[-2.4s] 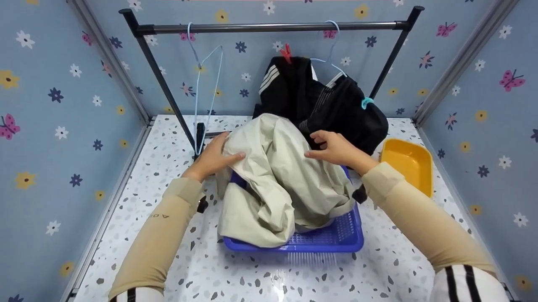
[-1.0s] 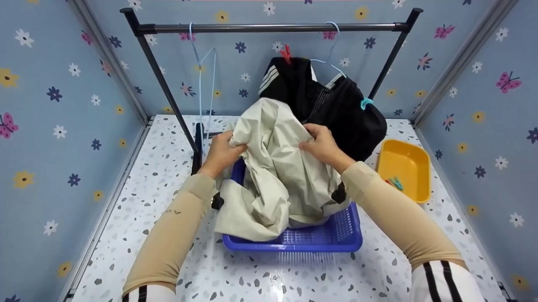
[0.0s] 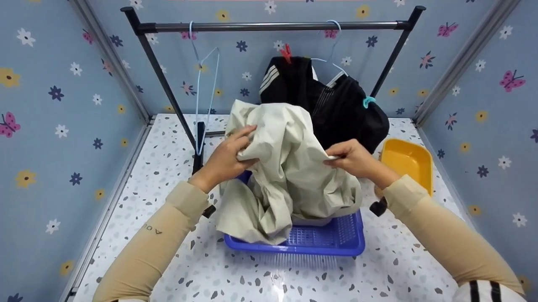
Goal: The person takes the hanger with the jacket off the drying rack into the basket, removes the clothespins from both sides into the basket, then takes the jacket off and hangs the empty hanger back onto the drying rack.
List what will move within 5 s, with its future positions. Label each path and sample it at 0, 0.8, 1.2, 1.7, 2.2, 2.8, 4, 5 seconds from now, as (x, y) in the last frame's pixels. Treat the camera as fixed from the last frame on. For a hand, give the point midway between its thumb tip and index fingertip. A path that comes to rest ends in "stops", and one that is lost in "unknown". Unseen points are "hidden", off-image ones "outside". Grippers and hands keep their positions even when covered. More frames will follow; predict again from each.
beige jacket: (284, 169) (291, 180) (286, 184) (286, 190) (288, 196) (286, 194) (282, 193) (286, 196)
left hand: (249, 151) (269, 186) (276, 171) (278, 195) (281, 207) (267, 180) (221, 161) (261, 150)
right hand: (316, 157) (303, 133) (297, 174) (299, 203) (299, 216) (299, 175) (296, 147) (313, 159)

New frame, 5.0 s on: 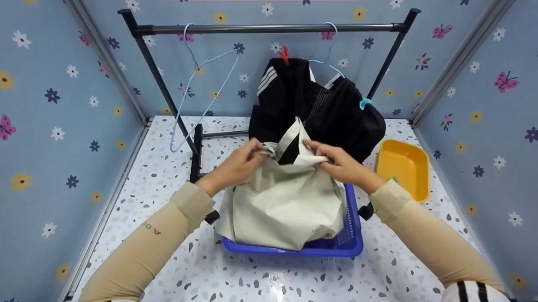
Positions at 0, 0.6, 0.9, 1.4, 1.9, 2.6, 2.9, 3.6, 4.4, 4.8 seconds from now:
beige jacket: (284, 197) (287, 198) (288, 198) (291, 199) (290, 199) (292, 202) (292, 208) (290, 211) (288, 211) (281, 211)
left hand: (259, 152) (280, 203) (285, 188) (288, 213) (289, 212) (283, 210) (276, 206) (276, 212) (278, 201) (232, 171)
right hand: (311, 160) (294, 205) (294, 214) (309, 159) (293, 154) (313, 168) (300, 181) (295, 213) (292, 217) (292, 218)

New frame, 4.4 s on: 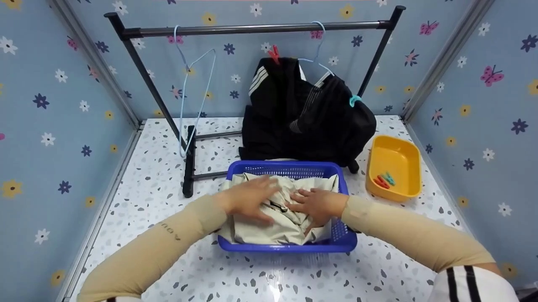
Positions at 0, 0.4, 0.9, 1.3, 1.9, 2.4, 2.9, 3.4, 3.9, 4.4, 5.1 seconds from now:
beige jacket: (282, 210) (276, 210) (273, 209) (268, 209) (279, 210) (281, 209) (284, 207) (285, 208) (277, 202) stops
left hand: (272, 200) (226, 172) (211, 186) (202, 183) (248, 185) (254, 209) (251, 205) (246, 202) (239, 199) (245, 206) unknown

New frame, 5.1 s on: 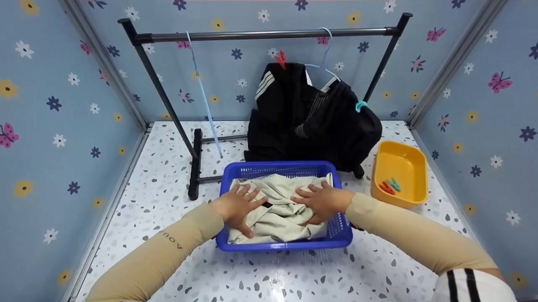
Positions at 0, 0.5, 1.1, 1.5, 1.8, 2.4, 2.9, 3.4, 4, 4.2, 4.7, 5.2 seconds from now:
teal clothespin: (361, 106) (361, 106) (361, 106) (361, 106) (361, 106) (361, 105) (362, 103) (363, 96) (379, 89) (381, 92) (386, 100) (392, 112)
right hand: (290, 207) (293, 203) (313, 156) (346, 124) (360, 115) (358, 106) (354, 108) (354, 103) (367, 97) (369, 99) (374, 108) (381, 121)

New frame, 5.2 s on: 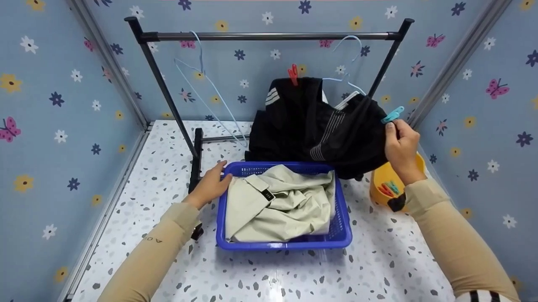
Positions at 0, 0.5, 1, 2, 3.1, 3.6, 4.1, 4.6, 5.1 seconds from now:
black jacket on a light blue hanger: (319, 128) (317, 136) (317, 137) (314, 137) (304, 127) (304, 141) (297, 169) (292, 184) (288, 188)
teal clothespin: (393, 115) (389, 120) (387, 121) (384, 122) (377, 104) (379, 114) (362, 144) (344, 171) (339, 178)
left hand: (223, 163) (223, 164) (236, 155) (254, 91) (234, 92) (224, 112) (217, 150) (213, 181) (214, 189)
right hand: (382, 123) (378, 126) (377, 128) (374, 130) (369, 114) (370, 124) (356, 152) (338, 177) (335, 185)

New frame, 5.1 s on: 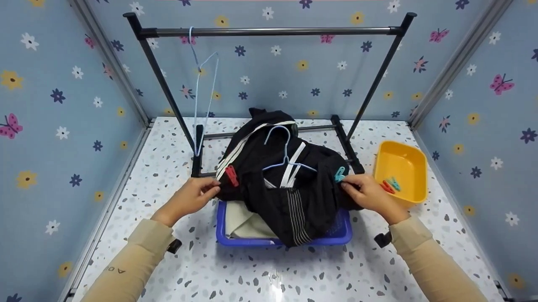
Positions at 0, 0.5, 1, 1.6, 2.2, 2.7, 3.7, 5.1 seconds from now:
teal clothespin: (340, 174) (340, 172) (339, 172) (341, 174) (356, 161) (380, 152) (397, 161) (393, 182)
right hand: (335, 182) (335, 167) (333, 168) (338, 166) (354, 154) (372, 146) (388, 156) (387, 179)

